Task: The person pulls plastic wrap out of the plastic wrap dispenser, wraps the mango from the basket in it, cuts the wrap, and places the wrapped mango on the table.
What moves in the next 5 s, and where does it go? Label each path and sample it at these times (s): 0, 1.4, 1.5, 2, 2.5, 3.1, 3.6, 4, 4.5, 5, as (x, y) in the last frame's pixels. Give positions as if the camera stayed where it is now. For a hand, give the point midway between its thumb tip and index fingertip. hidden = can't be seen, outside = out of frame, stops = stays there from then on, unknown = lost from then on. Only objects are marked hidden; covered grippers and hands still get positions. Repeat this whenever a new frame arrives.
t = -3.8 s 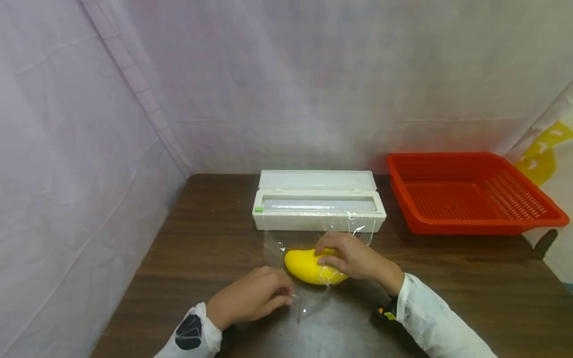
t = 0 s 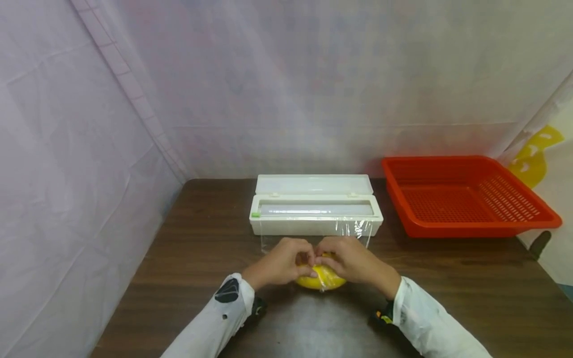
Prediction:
yellow mango: (320, 273) (319, 271) (319, 271) (318, 271) (320, 270) (320, 265) (321, 264) (319, 261) (315, 253) (313, 252)
left hand: (312, 270) (313, 269) (313, 270) (310, 262) (313, 264) (316, 267) (315, 265) (312, 261) (310, 250) (307, 246)

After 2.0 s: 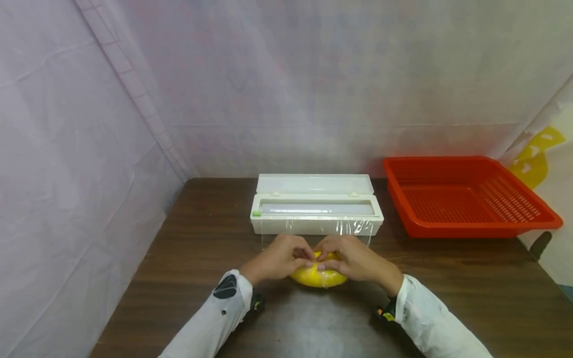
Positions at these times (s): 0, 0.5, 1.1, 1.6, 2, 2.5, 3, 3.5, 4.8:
yellow mango: (319, 271) (321, 269) (321, 265) (322, 263) (320, 260) (316, 252) (313, 251) (313, 249) (313, 246)
clear plastic wrap sheet: (317, 251) (318, 250) (317, 247) (319, 246) (318, 246) (317, 242) (313, 242) stops
left hand: (311, 261) (314, 263) (316, 266) (316, 264) (312, 260) (311, 249) (308, 245) (307, 242) (310, 237)

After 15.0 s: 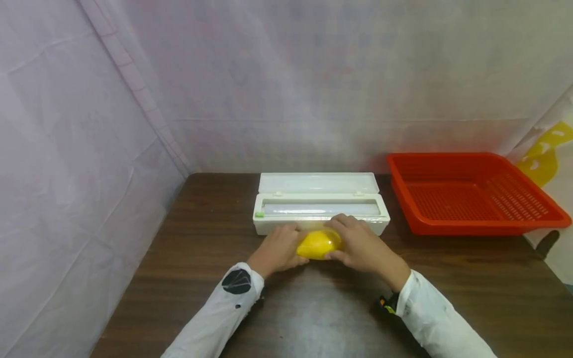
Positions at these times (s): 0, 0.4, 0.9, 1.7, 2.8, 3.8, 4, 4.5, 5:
left hand: (305, 249) (304, 249) (304, 251) (310, 242) (308, 242) (307, 236) (308, 236) stops

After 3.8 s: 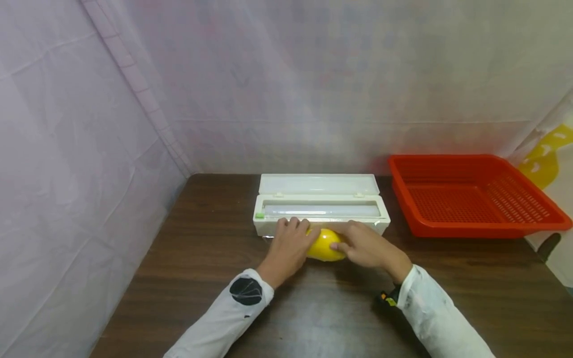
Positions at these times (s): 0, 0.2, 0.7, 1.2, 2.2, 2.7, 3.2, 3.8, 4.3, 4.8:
right hand: (321, 236) (322, 236) (324, 240) (320, 245) (323, 248) (322, 248) (322, 246) (321, 245) stops

